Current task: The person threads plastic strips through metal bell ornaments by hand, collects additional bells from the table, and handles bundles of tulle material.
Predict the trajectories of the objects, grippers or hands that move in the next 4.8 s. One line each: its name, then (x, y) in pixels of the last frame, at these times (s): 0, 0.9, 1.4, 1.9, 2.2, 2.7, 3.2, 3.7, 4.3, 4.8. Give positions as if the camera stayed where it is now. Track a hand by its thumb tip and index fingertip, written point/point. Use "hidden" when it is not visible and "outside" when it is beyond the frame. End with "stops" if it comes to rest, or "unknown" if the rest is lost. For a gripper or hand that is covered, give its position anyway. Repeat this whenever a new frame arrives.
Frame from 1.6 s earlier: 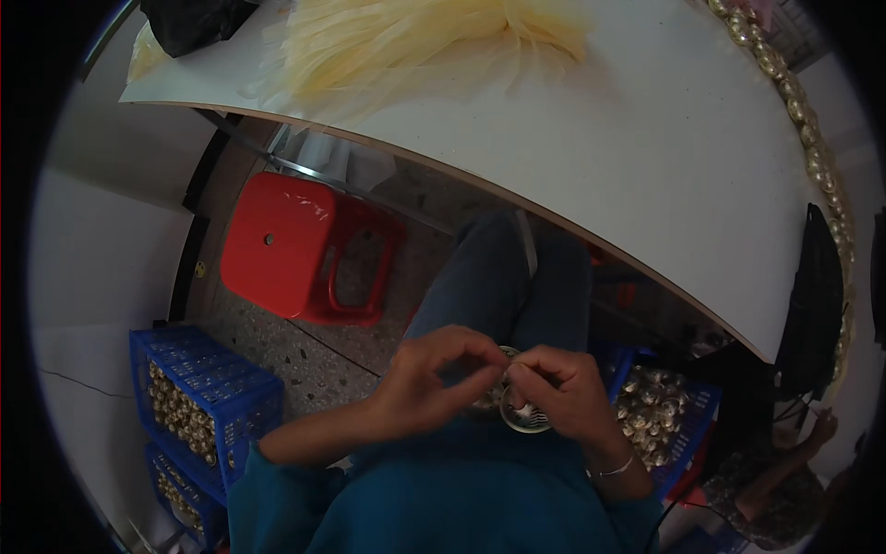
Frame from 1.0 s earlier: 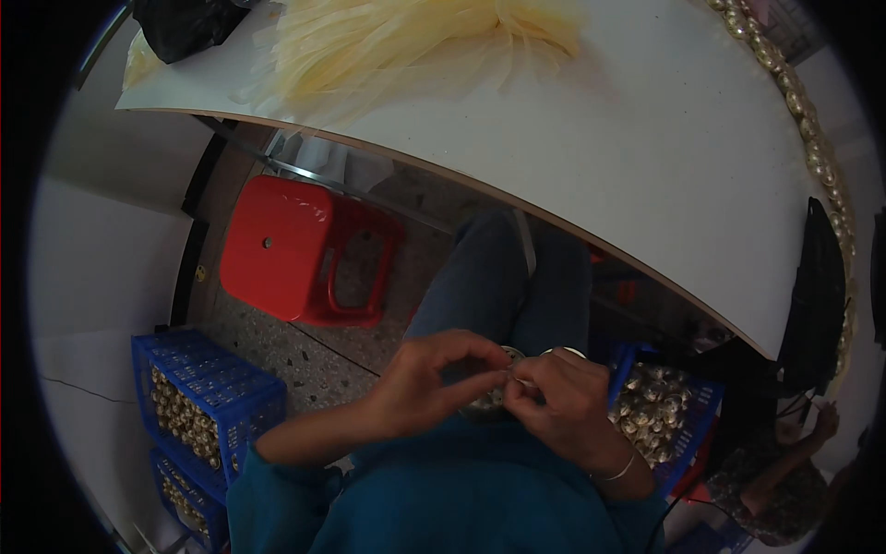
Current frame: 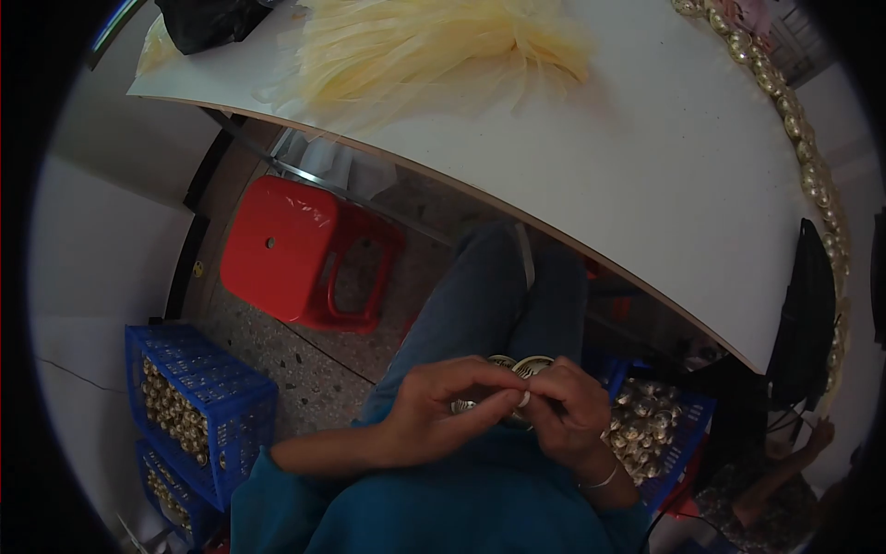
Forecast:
gold metal bell: (534, 370) (549, 417) hidden hidden hidden hidden hidden hidden hidden hidden
gold metal bell: (465, 406) (465, 406) (465, 406) (465, 406) (465, 406) (465, 406) (481, 407) (476, 342) (477, 337) (480, 335)
translucent ribbon strip: (523, 399) (508, 386) (503, 443) hidden hidden hidden hidden hidden hidden hidden
translucent ribbon strip: hidden hidden hidden hidden hidden hidden (548, 367) (502, 357) (475, 354) (475, 350)
left hand: (510, 404)/(524, 383) (453, 361)/(460, 343) (479, 454)/(480, 451) (501, 273)/(506, 259) (516, 245)/(515, 220) (506, 275)/(510, 259) (480, 430)/(502, 392) (461, 367)/(485, 326) (459, 363)/(475, 309) (461, 361)/(469, 315)
right hand: (515, 393)/(525, 384) (530, 393)/(529, 388) (530, 443)/(531, 438) (656, 425)/(655, 425) (610, 345)/(610, 335) (521, 281)/(513, 260) (616, 390)/(616, 378) (507, 363)/(509, 352) (481, 355)/(487, 353) (480, 352)/(488, 349)

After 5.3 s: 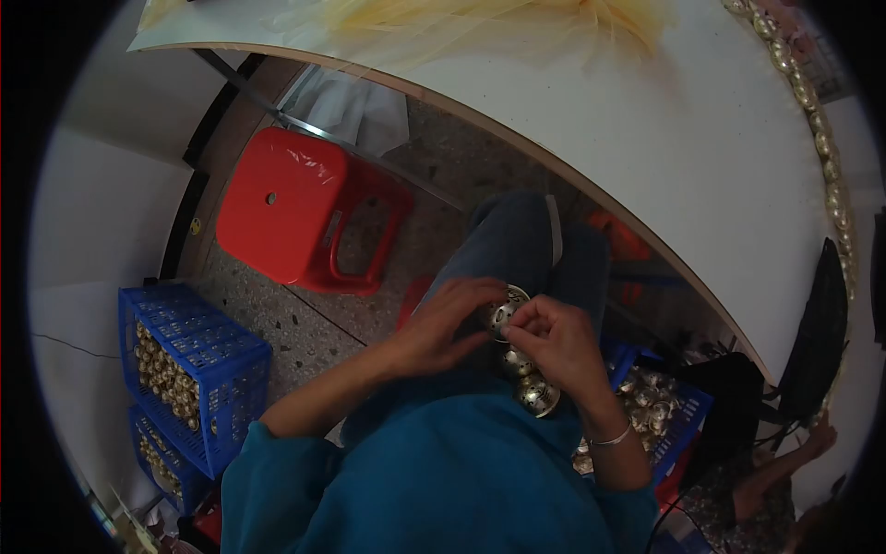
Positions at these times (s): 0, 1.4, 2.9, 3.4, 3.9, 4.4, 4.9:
gold metal bell: (505, 313) (548, 330) (568, 367) (538, 381) (519, 385) (514, 372) (510, 355)
translucent ribbon strip: (503, 328) hidden (536, 404) (562, 342) (539, 372) (559, 343) (535, 367)
left hand: (484, 340)/(506, 293) (523, 404)/(551, 403) (511, 416)/(523, 421) (518, 380)/(523, 349) (530, 381)/(538, 366) (532, 378)/(549, 348) (530, 379)/(541, 361)
right hand: (507, 329)/(515, 324) (573, 360)/(555, 341) (545, 421)/(540, 412) (550, 392)/(533, 384) (541, 387)/(520, 382) (558, 360)/(533, 365) (568, 355)/(545, 313)

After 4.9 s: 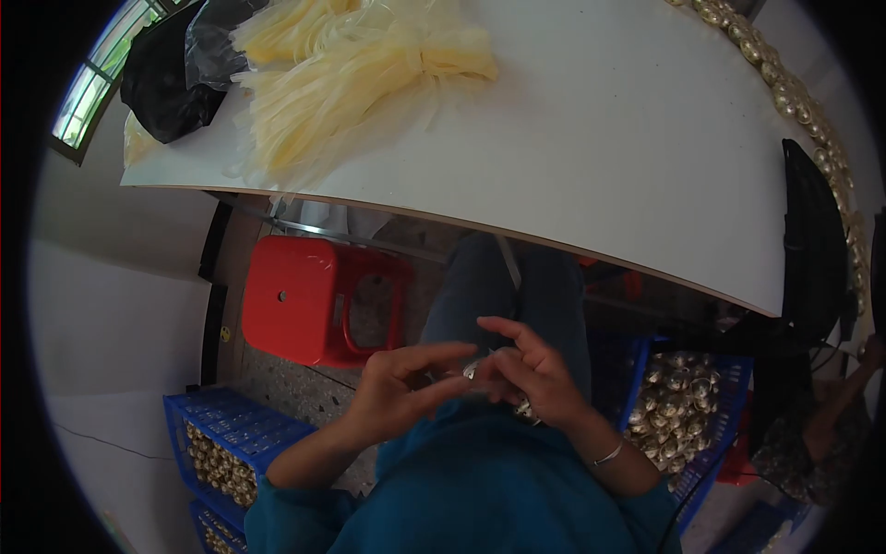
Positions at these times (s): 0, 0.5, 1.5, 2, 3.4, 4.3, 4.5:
gold metal bell: (478, 371) (504, 371) (517, 372) (516, 372) (508, 446) (499, 424) (504, 423)
translucent ribbon strip: (472, 370) (485, 384) (477, 395) (487, 384) (488, 418) (490, 435) (490, 439)
left hand: (462, 378)/(471, 363) (468, 381)/(469, 377) (444, 399)/(453, 389) (480, 407)/(487, 400) (461, 440)/(476, 422) (477, 444)/(480, 419) (471, 446)/(468, 435)
right hand: (501, 355)/(479, 326) (492, 394)/(480, 364) (491, 402)/(486, 391) (483, 411)/(481, 404) (495, 435)/(501, 431) (485, 433)/(491, 424) (497, 444)/(506, 437)

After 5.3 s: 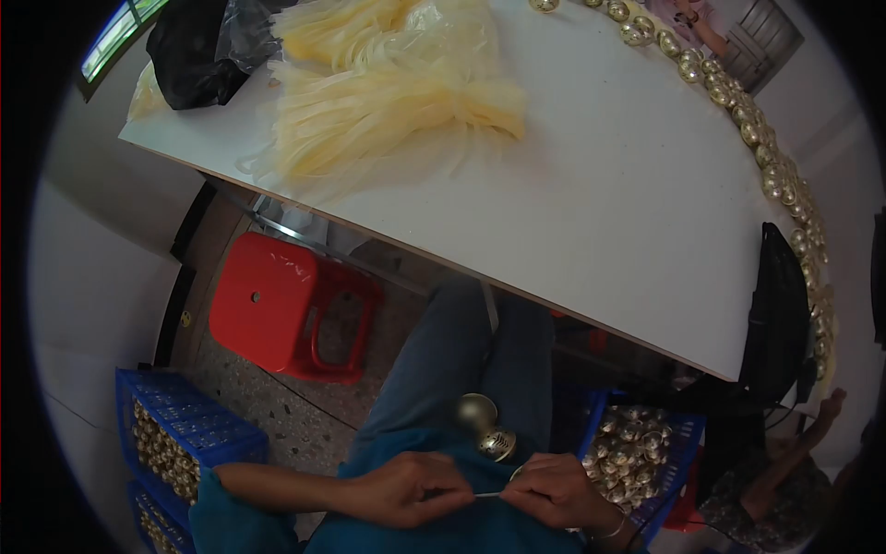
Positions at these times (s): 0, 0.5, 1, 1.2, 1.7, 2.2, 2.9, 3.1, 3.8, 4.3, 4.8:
gold metal bell: (476, 411) (476, 411) (476, 411) (476, 411) (484, 411) (440, 388) (445, 388) stops
translucent ribbon strip: hidden hidden (485, 318) (503, 333) (560, 475) (496, 395) (483, 389) (469, 392) (455, 390) stops
left hand: (468, 508)/(466, 502) (488, 288)/(490, 269) (470, 322)/(471, 320) (461, 323)/(458, 319) (469, 411)/(492, 389) (441, 410)/(446, 366) (454, 418)/(438, 363) (446, 413)/(443, 372) unknown
right hand: (504, 495)/(508, 490) (599, 423)/(601, 417) (500, 321)/(501, 316) (531, 347)/(525, 344) (585, 423)/(583, 419) (504, 409)/(500, 404) (497, 400)/(492, 391) (481, 397)/(476, 391) (459, 392)/(460, 392) stops

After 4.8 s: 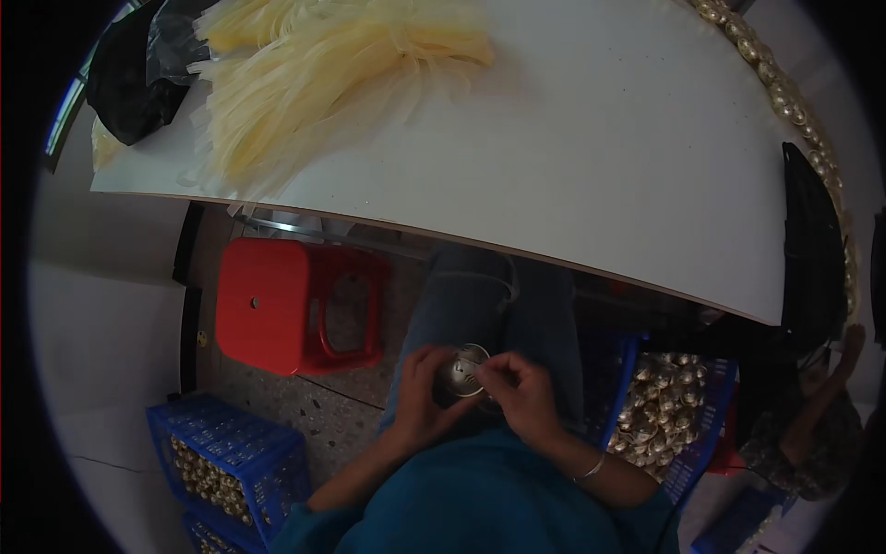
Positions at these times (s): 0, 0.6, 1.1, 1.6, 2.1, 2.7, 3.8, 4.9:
gold metal bell: (465, 370) (467, 373) (469, 373) (468, 379) (465, 386) (465, 389) (510, 411) (506, 407)
translucent ribbon strip: (475, 366) (473, 374) (473, 373) (474, 377) (469, 378) (464, 384) (495, 404) (488, 382)
left hand: (473, 397)/(449, 350) (472, 399)/(457, 354) (470, 402)/(457, 363) (466, 406)/(459, 365) (463, 407)/(458, 361) (446, 381)/(445, 373) (470, 412)/(475, 404) (469, 381)/(468, 370)
right hand: (478, 371)/(479, 371) (484, 380)/(485, 378) (479, 375)/(481, 371) (480, 380)/(484, 377) (473, 382)/(479, 377) (470, 388)/(480, 382) (543, 413)/(527, 367) (509, 383)/(505, 366)

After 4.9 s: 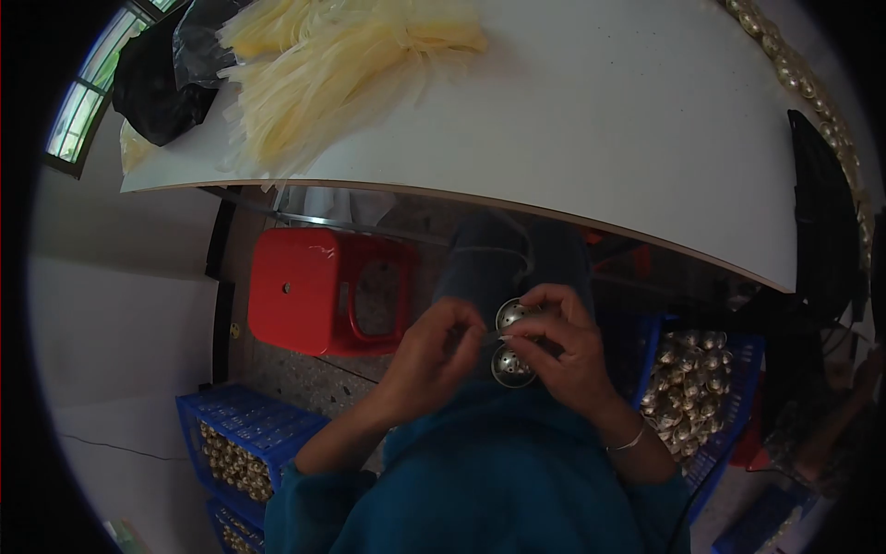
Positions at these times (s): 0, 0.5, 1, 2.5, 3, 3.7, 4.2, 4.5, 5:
gold metal bell: (514, 364) (513, 362) (517, 361) (513, 361) (512, 361) (519, 348) (510, 349) (511, 353) (513, 340)
translucent ribbon strip: (494, 337) (492, 324) (491, 322) (494, 348) (499, 346) (502, 383) (507, 360) (514, 370) (503, 358)
left hand: (477, 336)/(476, 326) (472, 323)/(477, 300) (473, 331)/(480, 319) (469, 361)/(481, 332) (483, 339)/(494, 349) (491, 393)/(499, 389) (486, 383)/(500, 364) (478, 403)/(501, 378) (489, 366)/(496, 362)
right hand: (514, 337)/(509, 319) (504, 324)/(497, 319) (502, 329)/(493, 322) (505, 351)/(500, 349) (502, 364)/(501, 360) (509, 385)/(509, 374) (512, 383)/(510, 372) (512, 381)/(514, 371) (511, 373)/(512, 362)

